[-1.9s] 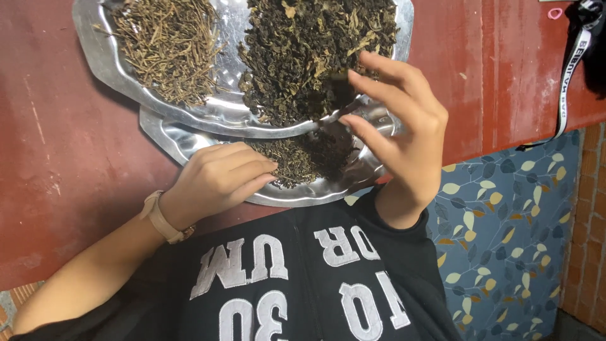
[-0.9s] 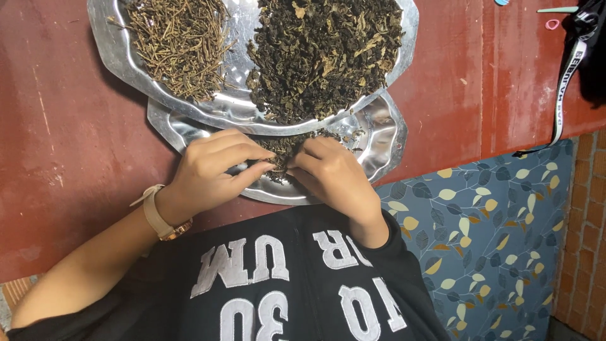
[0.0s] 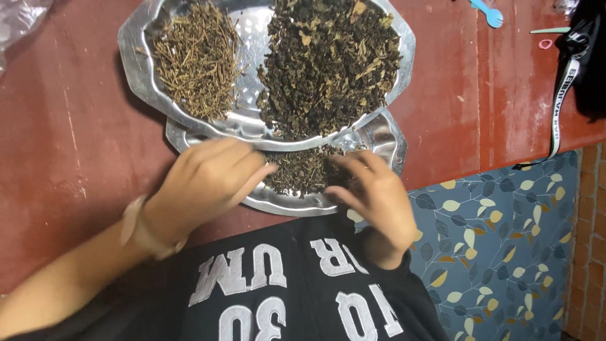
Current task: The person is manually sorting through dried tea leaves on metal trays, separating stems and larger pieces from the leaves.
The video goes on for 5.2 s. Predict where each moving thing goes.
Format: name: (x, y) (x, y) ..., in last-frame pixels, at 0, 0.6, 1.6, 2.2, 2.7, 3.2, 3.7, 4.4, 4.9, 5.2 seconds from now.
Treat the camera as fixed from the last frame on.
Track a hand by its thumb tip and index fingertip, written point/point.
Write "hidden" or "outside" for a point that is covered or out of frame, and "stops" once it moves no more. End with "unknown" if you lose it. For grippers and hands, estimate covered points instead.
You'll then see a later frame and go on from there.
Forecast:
small pile of dried tea fragments: (301, 170) (304, 171) (282, 185) (282, 185) (282, 185) (282, 185) (292, 175) (298, 169) stops
left hand: (276, 165)/(249, 179) (286, 188)/(299, 157) (276, 164)/(278, 159) (273, 169)/(274, 159) (269, 167)/(270, 141) (282, 172)/(286, 166) (285, 188)/(280, 173) (285, 175)/(286, 176) (289, 187)/(277, 185) (285, 189)/(277, 187)
right hand: (328, 190)/(335, 158) (296, 188)/(305, 143) (299, 188)/(300, 186) (289, 172)/(290, 168) (279, 166)/(274, 166) (336, 121)/(342, 97) (298, 191)/(298, 154) (313, 181)/(313, 167) (317, 171)/(316, 169) (328, 173)/(330, 171)

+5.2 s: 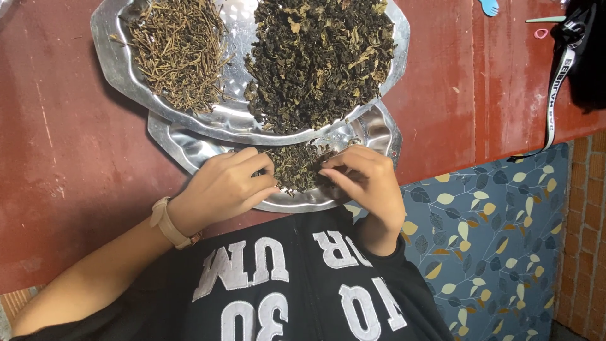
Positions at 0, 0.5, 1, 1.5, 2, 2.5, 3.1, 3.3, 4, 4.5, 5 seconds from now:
small pile of dried tea fragments: (293, 167) (293, 167) (293, 167) (293, 167) (293, 167) (293, 167) (303, 170) (311, 168) (293, 167) (287, 167) (287, 167)
left hand: (278, 188)/(270, 186) (274, 203)/(265, 187) (272, 192)/(261, 186) (246, 163)/(244, 163) (235, 185)/(231, 163) (265, 189)/(241, 144) (281, 189)/(296, 160) (291, 181)/(310, 167) (278, 188)/(277, 172) (269, 174)/(278, 182) (259, 168)/(274, 173)
right hand: (322, 171)/(324, 169) (310, 188)/(311, 163) (322, 175)/(322, 173) (298, 176)/(300, 172) (334, 113)/(340, 97) (315, 181)/(322, 138) (296, 187)/(297, 148) (307, 179)/(304, 156) (306, 183)/(301, 161) (322, 169)/(322, 165) (333, 141)/(334, 126)

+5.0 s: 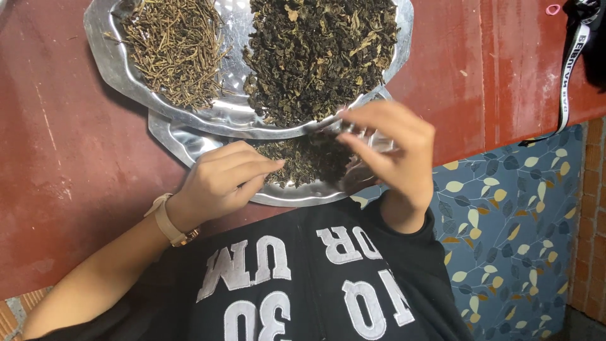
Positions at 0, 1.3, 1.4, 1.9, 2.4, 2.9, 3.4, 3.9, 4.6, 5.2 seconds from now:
left hand: (265, 163)/(280, 168) (261, 161)/(278, 166) (261, 161)/(278, 166) (260, 159)/(277, 164) (257, 161)/(275, 164) (261, 161)/(281, 168) (258, 160)/(278, 169) (260, 160)/(278, 168) (282, 208)/(292, 174) (270, 219)/(271, 158)
right hand: (339, 132)/(340, 117) (318, 166)/(318, 162) (299, 175)/(300, 171) (291, 172)/(292, 166) (328, 117)/(331, 99) (319, 192)/(321, 140) (332, 172)/(328, 153) (332, 172)/(332, 145) (318, 173)/(311, 167) (315, 197)/(309, 151)

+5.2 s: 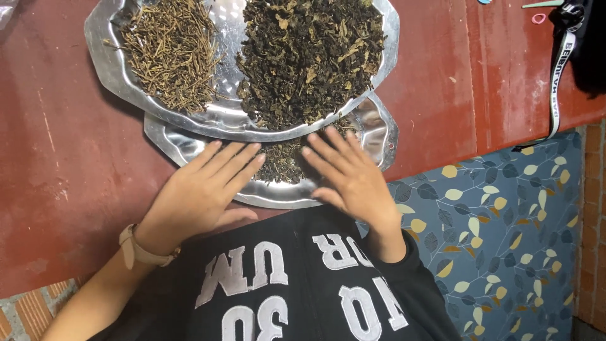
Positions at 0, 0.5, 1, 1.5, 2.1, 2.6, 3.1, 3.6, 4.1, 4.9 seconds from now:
left hand: (261, 219)/(263, 158) (268, 230)/(265, 168) (117, 137)/(122, 123) (113, 89)/(80, 53) (221, 167)/(211, 164) (242, 171)/(243, 170) (248, 168)/(252, 171) (251, 162)/(251, 169) (249, 163)/(250, 171) (263, 176)/(261, 177)
right hand: (307, 198)/(301, 152) (297, 213)/(293, 157) (366, 157)/(366, 146) (296, 202)/(291, 179) (240, 177)/(242, 176) (271, 171)/(269, 171) (302, 177)/(293, 173) (319, 176)/(317, 177) (307, 171)/(307, 173) (300, 170)/(299, 172)

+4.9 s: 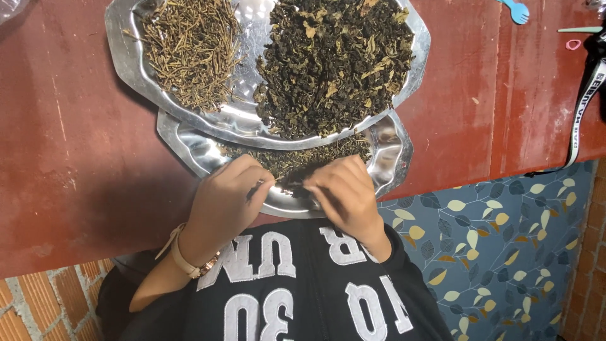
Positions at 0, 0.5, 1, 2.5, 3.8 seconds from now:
left hand: (270, 182)/(268, 183) (280, 182)/(281, 186) (286, 181)/(288, 176) (276, 169)/(273, 168) (248, 148)/(254, 148)
right hand: (308, 183)/(306, 185) (299, 184)/(299, 185) (300, 179)/(296, 178) (301, 164)/(302, 166) (350, 188)/(351, 187)

